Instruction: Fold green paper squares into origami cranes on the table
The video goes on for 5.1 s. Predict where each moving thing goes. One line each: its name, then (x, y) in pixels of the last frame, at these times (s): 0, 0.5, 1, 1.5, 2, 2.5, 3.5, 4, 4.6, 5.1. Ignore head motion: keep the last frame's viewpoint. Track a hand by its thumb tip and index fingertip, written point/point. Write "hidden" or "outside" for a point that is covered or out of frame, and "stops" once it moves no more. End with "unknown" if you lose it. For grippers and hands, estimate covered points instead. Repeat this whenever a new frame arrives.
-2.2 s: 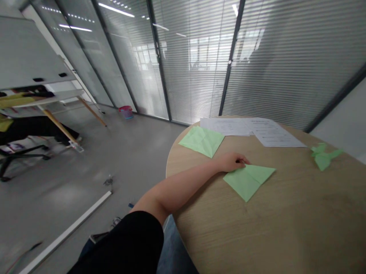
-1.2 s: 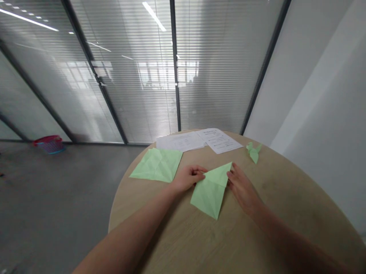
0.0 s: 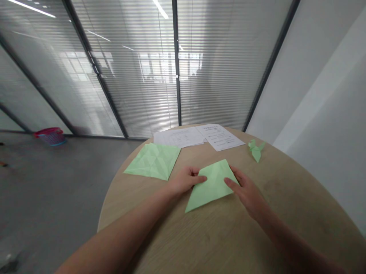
folded green origami paper: (212, 184) (212, 185) (206, 188) (207, 193) (200, 185) (198, 176) (209, 193) (206, 199) (205, 201) (206, 198)
left hand: (209, 179)/(207, 184) (207, 173)/(204, 183) (204, 167)/(203, 177) (209, 177)/(205, 182) (200, 167)/(197, 174) (196, 160)/(194, 164) (207, 178)/(200, 188) (205, 185)/(209, 185) (206, 186)/(211, 185) (199, 184)/(196, 186)
right hand: (224, 179)/(225, 167) (224, 180)/(222, 175) (229, 187)/(218, 183) (220, 182)/(217, 186) (217, 190)/(220, 193) (225, 173)/(221, 174) (225, 174)/(224, 169) (222, 186)/(216, 186) (221, 186)/(217, 187) (235, 187)/(235, 193)

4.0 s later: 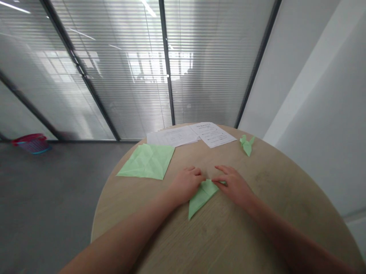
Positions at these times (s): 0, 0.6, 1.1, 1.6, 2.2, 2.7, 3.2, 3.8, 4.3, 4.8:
folded green origami paper: (201, 196) (201, 197) (202, 194) (203, 193) (206, 203) (214, 197) (208, 181) (204, 176) stops
left hand: (200, 182)/(205, 181) (202, 183)/(206, 182) (195, 181)/(191, 184) (198, 182)/(201, 180) (210, 199)/(207, 193) (205, 189)/(201, 191) (201, 185)/(196, 187) (207, 193)/(209, 199) (206, 196)/(205, 201) (204, 197)/(205, 200)
right hand: (217, 182)/(211, 182) (216, 182)/(212, 183) (229, 182)/(229, 187) (229, 173)/(227, 174) (229, 187)/(224, 175) (234, 171)/(230, 168) (222, 187)/(218, 188) (217, 185)/(213, 188) (219, 179)/(218, 182) (221, 171)/(221, 169)

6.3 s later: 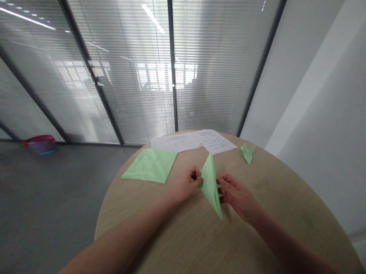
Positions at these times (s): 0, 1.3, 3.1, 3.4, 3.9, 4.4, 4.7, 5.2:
folded green origami paper: (210, 183) (216, 185) (217, 188) (215, 191) (210, 186) (217, 177) (221, 172) (217, 173)
left hand: (201, 180)/(198, 179) (210, 193)/(213, 177) (202, 192)/(212, 181) (208, 179)/(208, 176) (203, 173)/(200, 179) (208, 180)/(203, 189) (199, 171)/(199, 178) (204, 175)/(201, 182)
right hand: (218, 181)/(220, 186) (215, 184)/(216, 180) (224, 186)/(220, 179) (224, 187)/(218, 185) (222, 175)/(217, 174) (222, 175)/(219, 174) (228, 171)/(225, 171) (220, 177)/(218, 173)

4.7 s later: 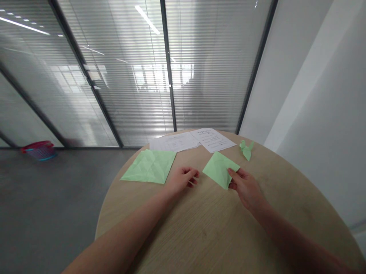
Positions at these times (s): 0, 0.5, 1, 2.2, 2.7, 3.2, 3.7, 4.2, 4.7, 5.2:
folded green origami paper: (220, 170) (216, 171) (214, 170) (207, 174) (204, 179) (206, 180) (213, 191) (213, 193) (211, 193) (212, 190)
left hand: (198, 170)/(198, 176) (203, 174)/(200, 181) (205, 183)/(199, 189) (196, 164)/(195, 174) (197, 167)/(196, 170) (199, 171)/(199, 168) (208, 179)/(207, 172) (208, 181)/(209, 178) (208, 178)/(205, 177) (210, 182)/(205, 188)
right hand: (227, 169)/(224, 168) (219, 175)/(217, 171) (218, 178)/(219, 173) (217, 179)/(215, 181) (216, 184)/(213, 182) (217, 182)/(215, 176) (216, 182)/(217, 175) (216, 182)/(215, 177) (213, 189)/(206, 188) (216, 183)/(216, 174)

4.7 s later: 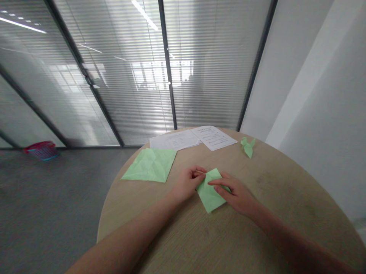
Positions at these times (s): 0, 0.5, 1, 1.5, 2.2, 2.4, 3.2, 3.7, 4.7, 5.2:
folded green origami paper: (212, 191) (214, 188) (209, 182) (207, 178) (207, 178) (207, 179) (205, 183) (209, 187) (212, 196) (208, 192)
left hand: (210, 176)/(206, 175) (212, 180)/(206, 187) (209, 177)/(206, 183) (203, 169)/(202, 181) (202, 167)/(200, 175) (203, 169)/(201, 177) (201, 170)/(201, 177) (206, 178)/(201, 181) (210, 188)/(208, 193) (207, 184)/(206, 188)
right hand: (214, 187)/(207, 186) (217, 181)/(218, 172) (216, 179)/(218, 187) (219, 175)/(219, 181) (222, 177)/(217, 178) (220, 174)/(217, 179) (218, 181)/(219, 186) (223, 185)/(225, 187) (219, 188)/(220, 192) (221, 186)/(221, 188)

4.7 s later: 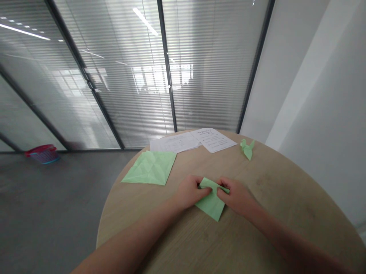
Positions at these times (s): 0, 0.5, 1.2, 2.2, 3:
folded green origami paper: (212, 199) (207, 194) (209, 192) (211, 188) (219, 179)
left hand: (210, 191)/(208, 195) (206, 187)/(206, 190) (207, 181)/(203, 185) (208, 179)/(204, 171) (202, 176)/(204, 174)
right hand: (219, 191)/(220, 194) (221, 189)/(221, 191) (220, 188)/(221, 191) (214, 184)/(212, 181) (222, 175)/(219, 171)

